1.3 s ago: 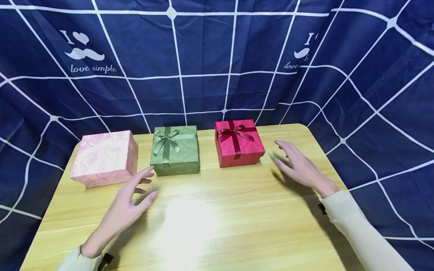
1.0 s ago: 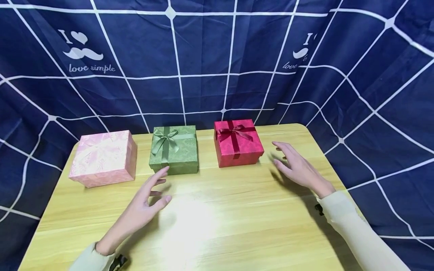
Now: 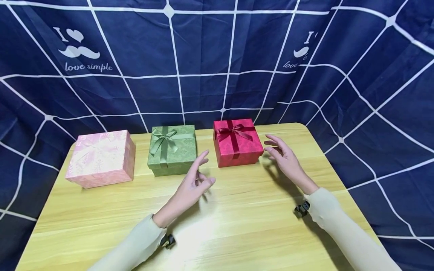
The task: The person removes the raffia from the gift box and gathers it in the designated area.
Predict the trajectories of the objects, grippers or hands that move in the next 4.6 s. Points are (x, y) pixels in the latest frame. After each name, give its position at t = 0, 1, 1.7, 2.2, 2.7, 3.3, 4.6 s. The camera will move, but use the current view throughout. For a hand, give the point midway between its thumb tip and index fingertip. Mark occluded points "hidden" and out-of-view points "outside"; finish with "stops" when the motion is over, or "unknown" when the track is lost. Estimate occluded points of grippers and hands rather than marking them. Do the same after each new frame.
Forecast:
left hand: (217, 164) (226, 138) (223, 133) (223, 132) (222, 131) (223, 130) (223, 122)
right hand: (274, 141) (266, 135) (263, 132) (262, 131) (263, 130) (263, 130) (270, 124)

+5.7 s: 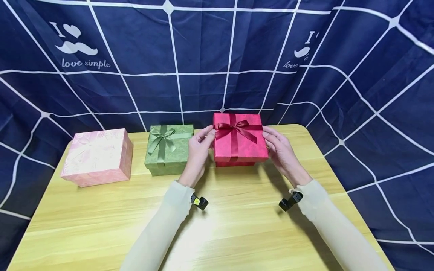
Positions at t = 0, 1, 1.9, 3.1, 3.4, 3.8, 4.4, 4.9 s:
red gift box lid with bow: (239, 136) (243, 137) (248, 141) (241, 160) (242, 165) (242, 172) (243, 179) (243, 182)
left hand: (220, 129) (224, 137) (221, 142) (225, 162) (225, 162) (223, 168) (226, 177) (229, 181)
right hand: (269, 130) (273, 133) (279, 139) (271, 161) (271, 156) (271, 165) (272, 174) (271, 179)

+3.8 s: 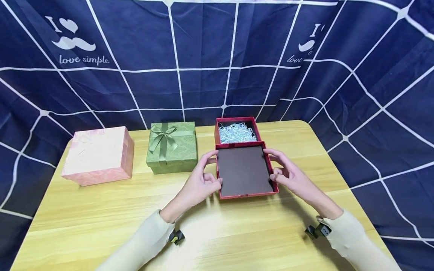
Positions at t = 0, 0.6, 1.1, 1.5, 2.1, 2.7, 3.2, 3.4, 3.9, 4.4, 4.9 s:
red gift box lid with bow: (245, 171) (246, 178) (246, 180) (246, 182) stops
left hand: (226, 167) (230, 176) (232, 180) (233, 182) (231, 181) (232, 181) (226, 173) (226, 166) (227, 147) (230, 140) (237, 137)
right hand: (274, 163) (276, 172) (274, 176) (273, 179) (271, 179) (270, 175) (273, 164) (274, 157) (273, 143) (262, 132) (252, 125)

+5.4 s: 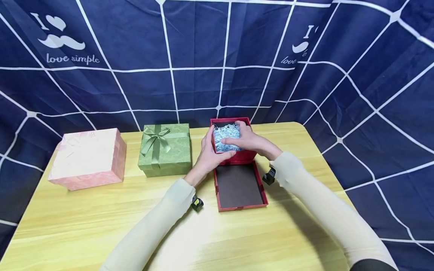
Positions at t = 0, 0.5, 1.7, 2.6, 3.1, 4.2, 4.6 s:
light blue shredded raffia: (227, 137) (224, 136) (221, 136) (223, 137) (226, 136) (235, 128) (241, 123)
right hand: (236, 131) (232, 135) (224, 139) (228, 137) (232, 134) (243, 123) (250, 117)

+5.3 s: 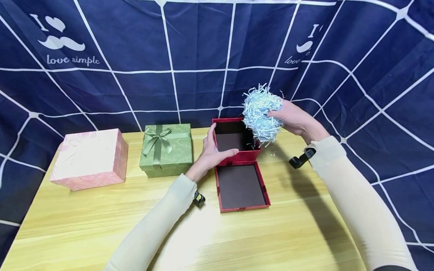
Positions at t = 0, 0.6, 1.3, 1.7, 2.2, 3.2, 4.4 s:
light blue shredded raffia: (262, 115) (279, 114) (281, 121) (275, 127) (272, 130) stops
right hand: (272, 110) (290, 109) (291, 114) (285, 121) (284, 122) (284, 125) (292, 124)

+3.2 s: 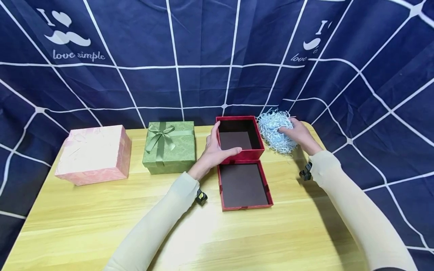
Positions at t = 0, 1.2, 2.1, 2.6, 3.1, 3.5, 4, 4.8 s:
left hand: (236, 134) (229, 131) (225, 133) (204, 136) (176, 139) (158, 135) (149, 137) (152, 136)
right hand: (289, 125) (297, 124) (297, 127) (290, 129) (273, 131) (252, 133) (238, 131) (206, 138)

